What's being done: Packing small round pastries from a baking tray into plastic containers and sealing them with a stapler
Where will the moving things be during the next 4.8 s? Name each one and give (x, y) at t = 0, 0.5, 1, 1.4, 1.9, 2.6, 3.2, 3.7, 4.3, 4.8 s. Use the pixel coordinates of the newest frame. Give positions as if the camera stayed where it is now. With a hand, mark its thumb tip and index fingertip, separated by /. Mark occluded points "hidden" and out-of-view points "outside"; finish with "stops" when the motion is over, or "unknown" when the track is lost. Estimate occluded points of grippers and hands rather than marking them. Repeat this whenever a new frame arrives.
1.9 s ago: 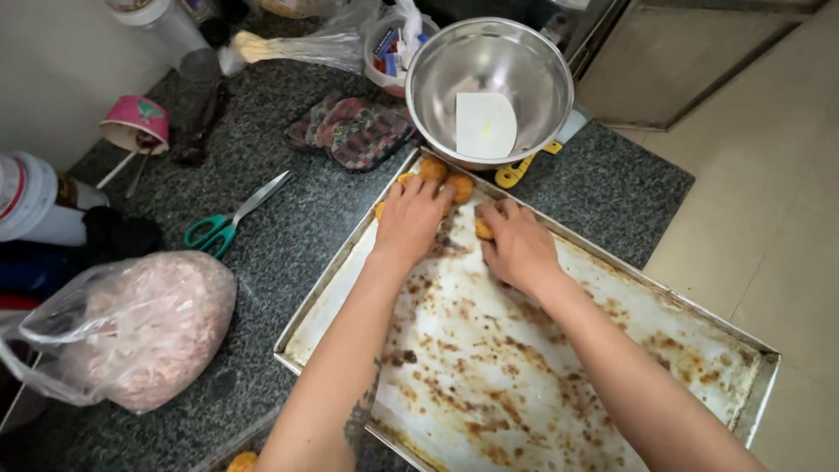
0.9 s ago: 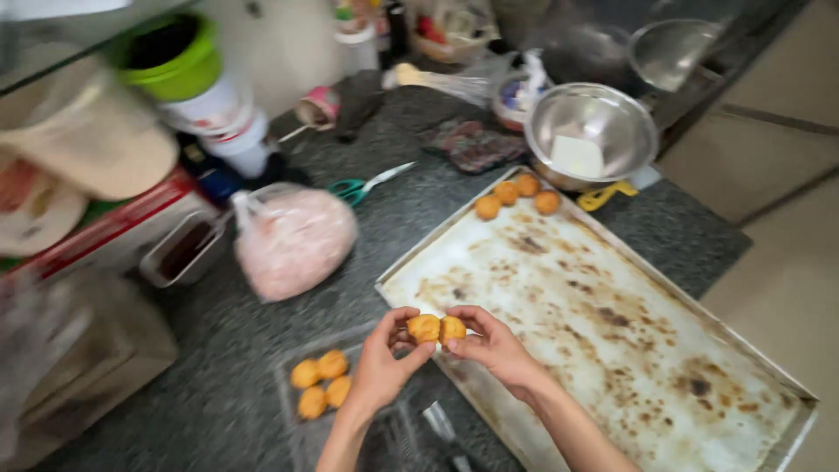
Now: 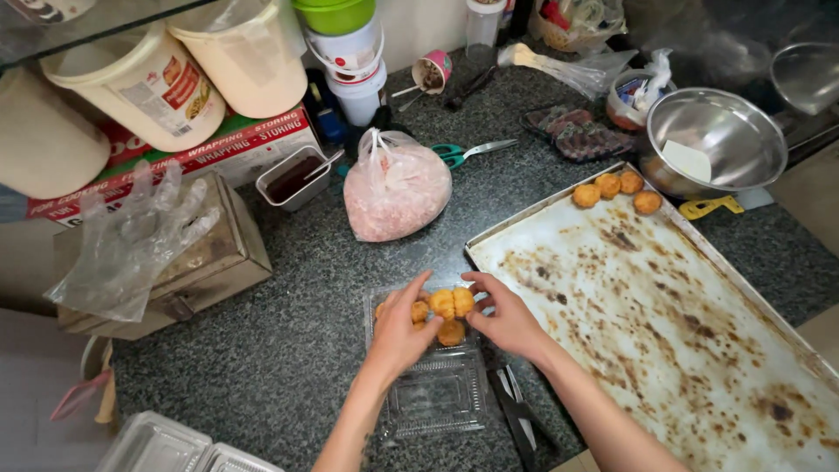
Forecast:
clear plastic clamshell container with pastries: (426, 357) (426, 357) (426, 357) (421, 355) (405, 384) (403, 432) (470, 458) (476, 459) (477, 460) (454, 437)
black stapler: (515, 409) (515, 409) (515, 409) (509, 403) (518, 406) (559, 464) outside outside outside outside
left hand: (440, 323)/(430, 272) (433, 322)/(433, 283) (420, 340)/(422, 314) (467, 438)/(463, 419) outside (402, 432)/(373, 398) (476, 470)/(480, 429) (480, 470)/(483, 429) (480, 471)/(484, 431) (449, 465)/(429, 422)
right hand: (467, 320)/(463, 280) (459, 317)/(456, 294) (476, 320)/(474, 299) (501, 383)/(512, 364) (515, 400)/(516, 392) (582, 434)/(535, 455) outside outside outside outside

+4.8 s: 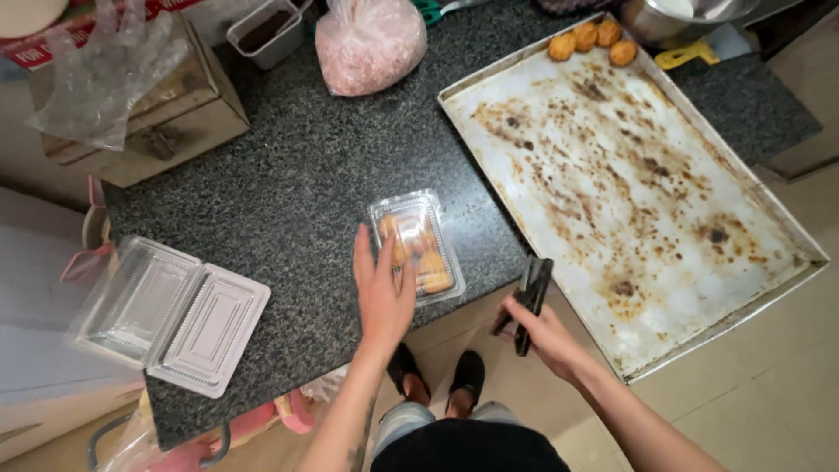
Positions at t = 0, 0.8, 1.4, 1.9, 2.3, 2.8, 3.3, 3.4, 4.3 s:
clear plastic clamshell container with pastries: (416, 246) (424, 247) (427, 244) (429, 246) (430, 247) (431, 246) (407, 274) (407, 274) (384, 282)
black stapler: (528, 303) (526, 309) (484, 334) (469, 324) (464, 323) (470, 332) (524, 290) (524, 287) (490, 298)
left hand: (409, 264)/(392, 232) (419, 303)/(419, 305) (439, 302)/(440, 307) (441, 305)/(443, 309) (440, 305)/(442, 311) (435, 304)/(437, 309) (360, 274)/(345, 250) (382, 269)/(366, 243) (443, 257)/(439, 264)
right hand: (500, 295)/(493, 305) (501, 304)/(504, 323) (489, 312)/(484, 351) (478, 310)/(481, 353) (474, 310)/(476, 350) (479, 314)/(481, 357) (500, 295)/(491, 275) (494, 302)/(489, 273) (496, 286)/(498, 329)

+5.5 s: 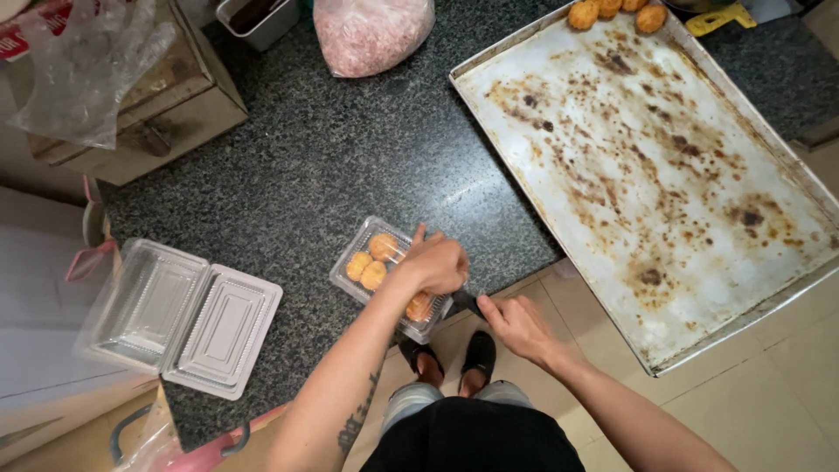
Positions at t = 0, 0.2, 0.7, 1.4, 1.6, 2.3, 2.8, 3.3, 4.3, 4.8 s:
clear plastic clamshell container with pastries: (392, 278) (393, 277) (395, 276) (369, 279) (318, 319) outside outside outside outside outside
black stapler: (472, 304) (477, 308) (487, 228) (496, 225) stops
left hand: (465, 276)/(461, 278) (464, 269)/(464, 263) (351, 303)/(342, 296) (353, 297)/(352, 306) (304, 344)/(306, 355) outside outside outside outside outside
right hand: (480, 294)/(498, 330) (488, 295)/(497, 331) (477, 237)/(497, 214) (398, 272)/(402, 258) (349, 306)/(348, 287) outside outside outside outside outside

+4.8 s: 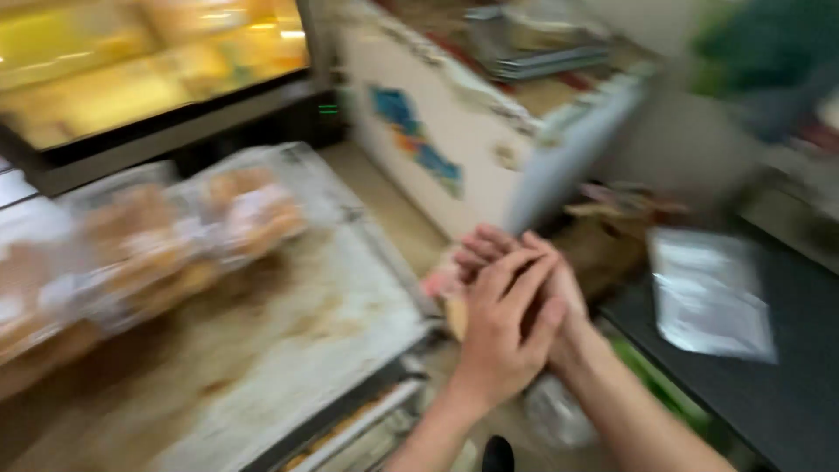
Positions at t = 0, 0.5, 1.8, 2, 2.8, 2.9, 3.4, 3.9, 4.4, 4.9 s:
clear plastic clamshell container: (708, 292) (708, 292) (709, 295) (713, 291) (747, 311) (750, 311) (744, 315) (796, 236) outside outside
stack of clear plastic containers: (708, 295) (708, 295) (708, 295) (710, 293) (754, 312) (759, 313) (757, 315) (706, 336) (704, 318) (704, 318)
left hand: (556, 297)/(555, 254) (729, 364)/(739, 348) (744, 358)/(729, 356) (779, 342)/(772, 341) outside outside (838, 308)/outside outside outside outside
right hand: (533, 237)/(488, 234) (728, 406)/(707, 362) (767, 373)/(767, 370) (794, 345)/(778, 352) outside/(829, 312) outside/(833, 312) (826, 336)/(827, 317) (788, 372)/(781, 378) outside outside

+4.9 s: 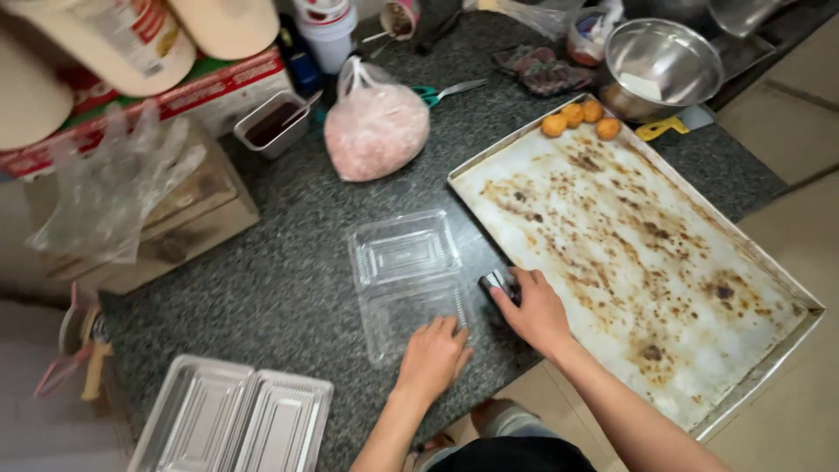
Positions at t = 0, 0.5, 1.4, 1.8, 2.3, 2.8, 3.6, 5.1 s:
round golden pastry: (554, 125) (554, 125) (482, 157) (394, 267) stops
round golden pastry: (608, 128) (608, 128) (608, 128) (608, 128) (608, 128) (608, 128) (604, 135) (420, 270)
left hand: (468, 349)/(462, 338) (483, 235)/(480, 225) (342, 264)/(332, 259) (372, 295)/(374, 291) (370, 293)/(374, 290) (380, 247)/(374, 238) (451, 214)/(449, 209) (373, 260)/(377, 254)
right hand: (495, 289)/(510, 270) (558, 161)/(570, 147) (479, 164)/(484, 151) (393, 274)/(393, 258) (391, 285)/(390, 264) (489, 199)/(490, 189) (592, 143)/(616, 136) (416, 273)/(410, 255)

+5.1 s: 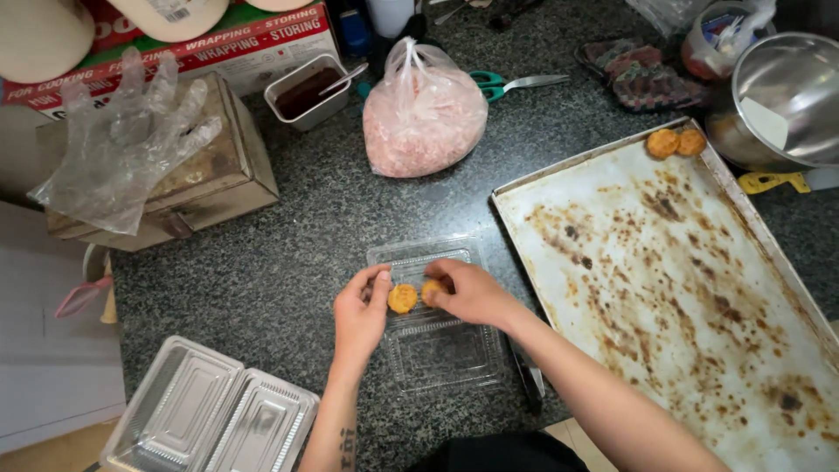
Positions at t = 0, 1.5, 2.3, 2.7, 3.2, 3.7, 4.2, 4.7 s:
round golden pastry: (662, 143) (559, 168) (467, 289) stops
round golden pastry: (690, 142) (690, 142) (690, 142) (690, 142) (668, 149) (611, 155) (415, 262) (396, 269)
left hand: (383, 276)/(388, 268) (435, 250)/(439, 241) (415, 275)/(419, 267) (469, 249)/(475, 243) (482, 240)/(485, 234) (449, 244)/(453, 238) (352, 288)/(357, 279) (349, 289)/(354, 281)
right hand: (428, 298)/(426, 271) (555, 177)/(566, 154) (475, 271)/(475, 242) (657, 159)/(681, 148) (652, 150)/(681, 147) (599, 160)/(625, 148) (404, 270)/(423, 244) (402, 267)/(417, 257)

